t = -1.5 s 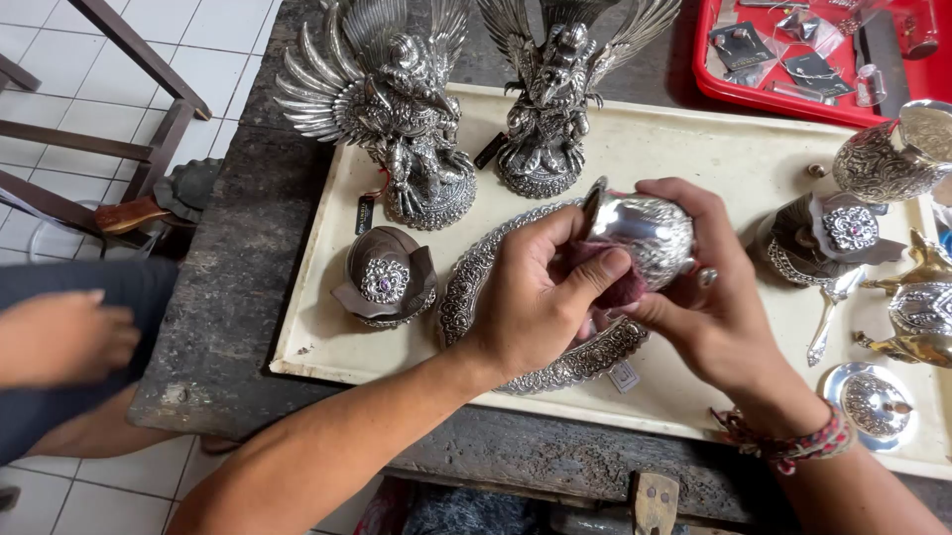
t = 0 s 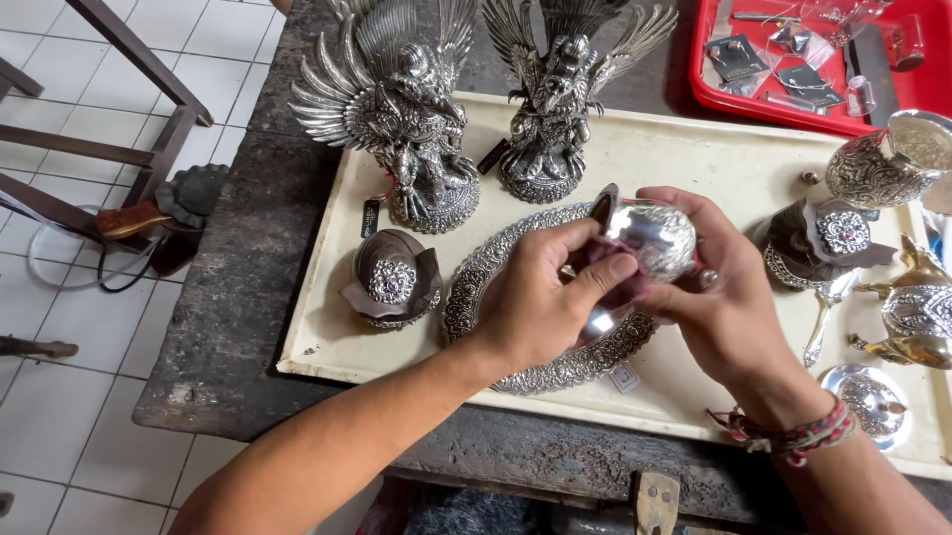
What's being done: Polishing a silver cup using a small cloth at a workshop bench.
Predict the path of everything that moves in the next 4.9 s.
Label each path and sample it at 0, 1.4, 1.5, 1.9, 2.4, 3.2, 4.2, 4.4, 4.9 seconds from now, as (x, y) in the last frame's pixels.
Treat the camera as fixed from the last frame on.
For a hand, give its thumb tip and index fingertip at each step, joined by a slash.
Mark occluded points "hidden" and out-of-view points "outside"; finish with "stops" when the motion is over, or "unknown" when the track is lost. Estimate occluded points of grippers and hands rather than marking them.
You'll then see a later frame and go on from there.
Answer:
embossed silver cup: (649, 242) (643, 247) (646, 248) (644, 246) (632, 267) (647, 233) (630, 248) (629, 245) (619, 252)
small maroon polishing cloth: (616, 281) (620, 269) (622, 271) (620, 276) (606, 265) (605, 269) (609, 273) (608, 268) (598, 275)
left hand: (635, 266)/(631, 260) (635, 254)/(638, 274) (638, 258)/(628, 280) (628, 252)/(629, 274) (612, 239)/(601, 277) (629, 256)/(639, 242) (643, 263)/(626, 260) (641, 250)/(578, 272) (633, 263)/(625, 248)
right hand: (629, 294)/(645, 199) (609, 301)/(644, 196) (618, 304)/(644, 198) (616, 299)/(642, 202) (643, 299)/(628, 218) (637, 281)/(648, 195) (608, 300)/(634, 207) (606, 304)/(639, 208) (595, 314)/(627, 216)

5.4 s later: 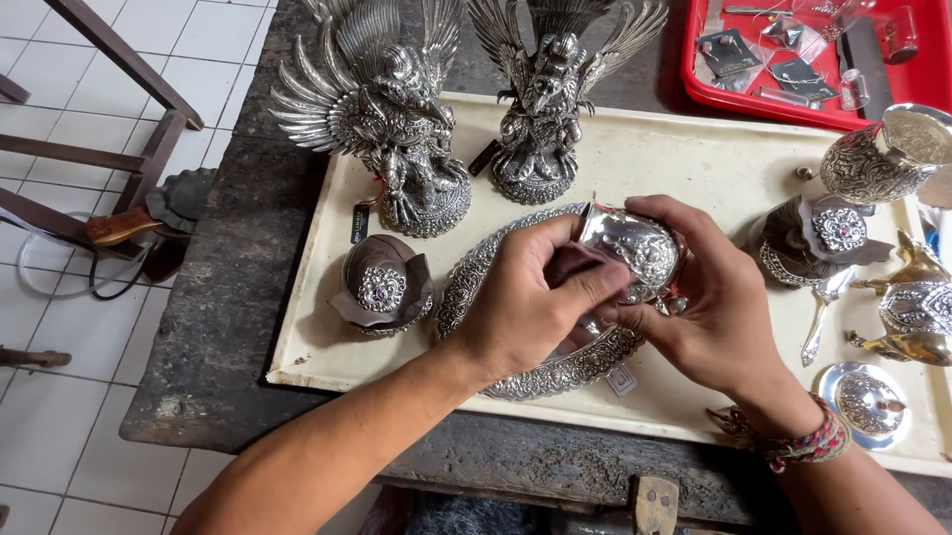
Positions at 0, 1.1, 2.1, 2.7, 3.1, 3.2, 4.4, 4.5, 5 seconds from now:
embossed silver cup: (632, 253) (641, 249) (643, 249) (654, 250) (662, 249) (660, 247) (625, 258) stops
small maroon polishing cloth: (586, 270) (592, 282) (601, 294) (609, 280) (615, 274) (614, 277) (618, 298) stops
left hand: (630, 274)/(626, 256) (614, 260)/(629, 241) (614, 274)/(625, 260) (641, 286)/(614, 265) (624, 275)/(636, 246) (631, 274)/(630, 243) (645, 288)/(618, 268) (650, 295)/(616, 269) (659, 298)/(596, 284)
right hand: (606, 309)/(637, 207) (615, 318)/(669, 179) (623, 316)/(661, 207) (629, 324)/(676, 208) (631, 318)/(684, 202) (631, 316)/(683, 206) (618, 290)/(652, 226) (612, 290)/(650, 231) (612, 296)/(648, 233)

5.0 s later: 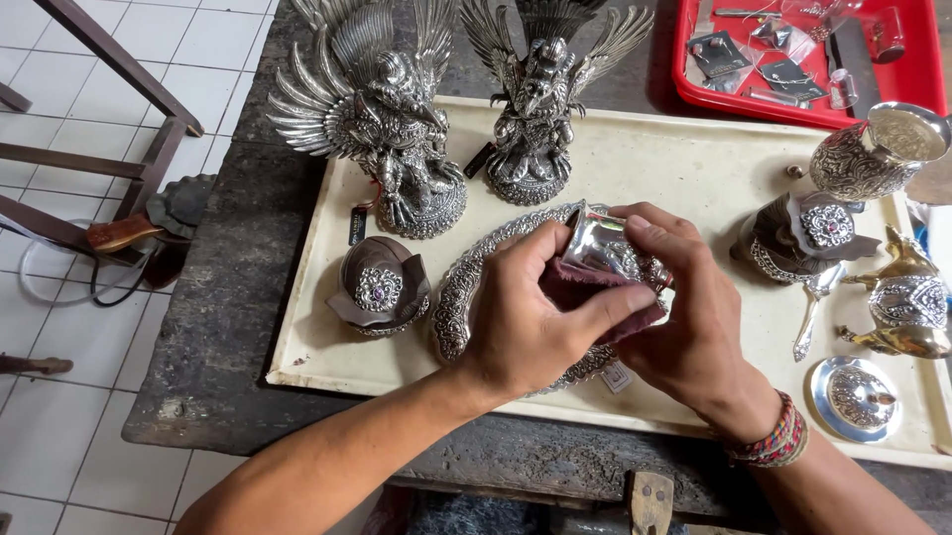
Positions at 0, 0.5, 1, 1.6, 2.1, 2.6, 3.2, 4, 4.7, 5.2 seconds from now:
embossed silver cup: (613, 256) (621, 261) (614, 268) (625, 239) (631, 233) (631, 233) (629, 236) (625, 238) (622, 239) (615, 243)
small maroon polishing cloth: (605, 296) (587, 273) (583, 278) (594, 278) (595, 269) (595, 269) (601, 275) (596, 277) stops
left hand: (648, 292)/(588, 281) (605, 251)/(594, 273) (594, 252)/(580, 288) (622, 265)/(603, 240) (632, 265)/(544, 205) (627, 262)/(575, 250) (620, 256)/(586, 260) (613, 254)/(585, 266) (611, 253)/(604, 275) (609, 251)/(594, 270)
right hand: (604, 292)/(638, 230) (593, 295)/(645, 226) (588, 295)/(635, 228) (613, 293)/(640, 196) (614, 289)/(656, 193) (614, 288)/(658, 190) (613, 290)/(654, 195) (608, 294)/(651, 195) (606, 292)/(643, 199) (602, 303)/(637, 201)

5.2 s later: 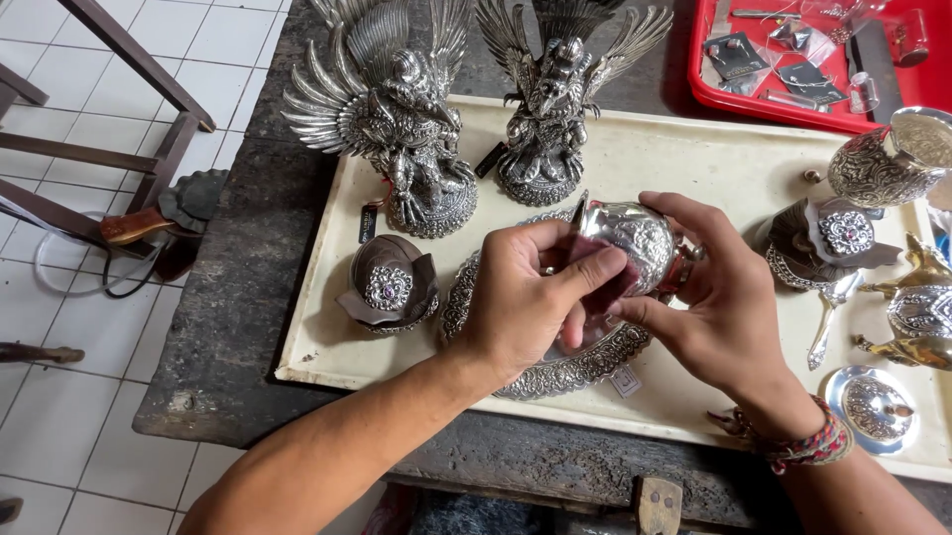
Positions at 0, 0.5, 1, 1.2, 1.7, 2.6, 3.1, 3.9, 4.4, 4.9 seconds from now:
embossed silver cup: (628, 245) (622, 245) (642, 240) (632, 235) (633, 233) (626, 236) (640, 228) (643, 234) (627, 238) (634, 234)
left hand: (622, 254)/(606, 273) (631, 260)/(621, 261) (637, 280)/(627, 271) (629, 257)/(624, 257) (634, 265)/(624, 275) (618, 252)/(608, 263) (636, 277)/(628, 265) (630, 269)/(625, 259) (607, 242)/(599, 261) (623, 255)/(612, 264)
right hand: (613, 305)/(651, 203) (612, 300)/(650, 207) (678, 258)/(645, 202) (648, 274)/(653, 194) (661, 263)/(648, 193) (639, 276)/(641, 194) (678, 245)/(655, 189) (681, 246)/(646, 201) (639, 282)/(644, 196) (663, 258)/(641, 195)

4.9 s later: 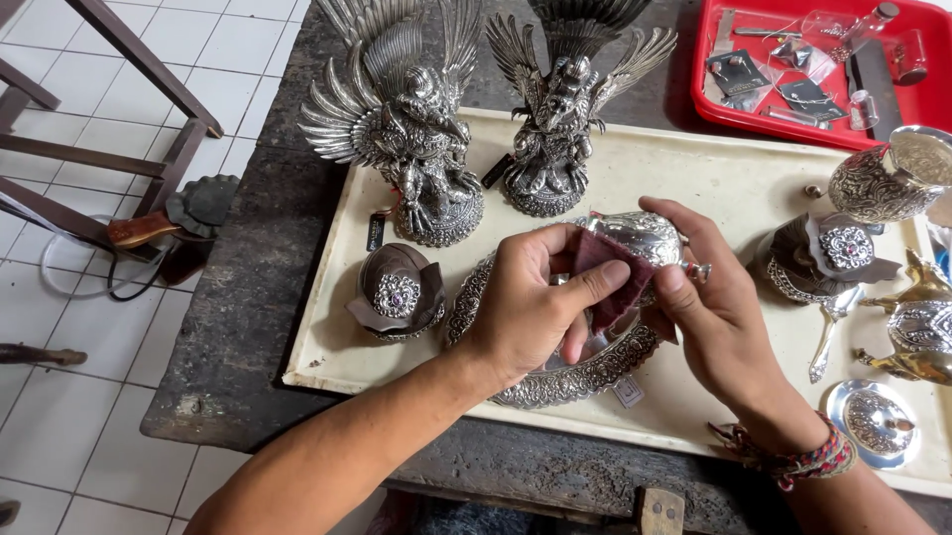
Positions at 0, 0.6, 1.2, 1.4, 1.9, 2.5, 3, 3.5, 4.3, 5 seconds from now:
embossed silver cup: (637, 245) (634, 248) (623, 253) (632, 248) (613, 261) (611, 263) (613, 262) (618, 260) (617, 257) (631, 250)
small maroon polishing cloth: (614, 276) (608, 267) (604, 268) (605, 273) (591, 267) stops
left hand: (626, 266)/(615, 274) (619, 261)/(611, 259) (617, 256)/(609, 261) (632, 277)/(610, 268) (602, 240)/(596, 267) (602, 243)/(592, 276) (611, 252)/(591, 283) (618, 255)/(601, 275) (589, 236)/(595, 266) (618, 259)/(592, 270)
right hand: (665, 269)/(643, 207) (651, 282)/(653, 201) (646, 289)/(640, 213) (661, 274)/(645, 210) (629, 297)/(626, 219) (626, 308)/(624, 223) (624, 314)/(627, 224) (636, 301)/(630, 220) (623, 305)/(629, 215) (637, 297)/(645, 211)

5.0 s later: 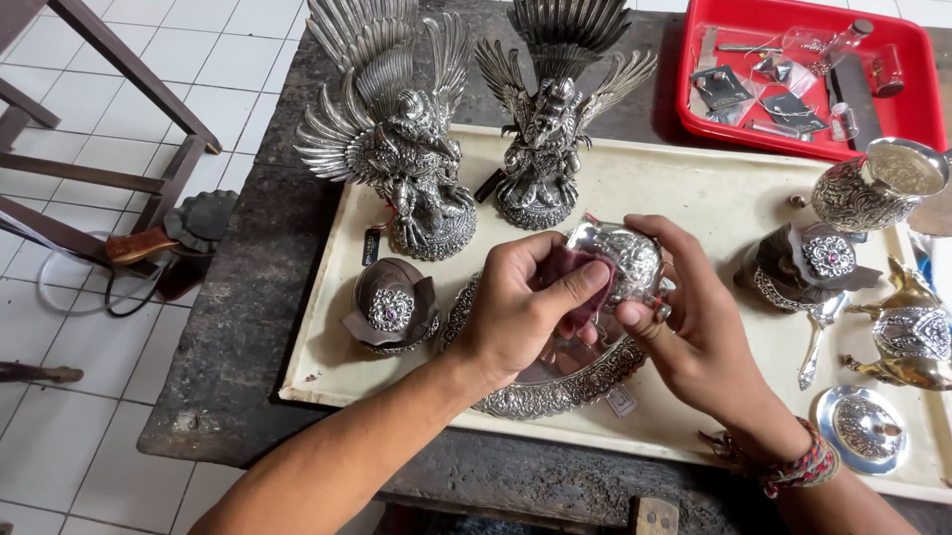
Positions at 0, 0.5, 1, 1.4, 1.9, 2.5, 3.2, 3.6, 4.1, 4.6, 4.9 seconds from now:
left hand: (606, 272)/(581, 283) (607, 262)/(594, 280) (600, 259)/(585, 287) (603, 269)/(596, 287) (606, 271)/(602, 277) (602, 260)/(582, 275) (612, 270)/(601, 275) (606, 271)/(593, 282) (602, 263)/(587, 277) (602, 265)/(597, 267) (601, 258)/(587, 285)
right hand: (625, 309)/(632, 225) (606, 320)/(609, 240) (609, 319)/(608, 236) (622, 317)/(622, 231) (625, 309)/(625, 224) (614, 314)/(621, 230) (621, 312)/(629, 229) (628, 308)/(628, 225) (638, 286)/(628, 225) (637, 289)/(629, 223) (628, 307)/(628, 226)

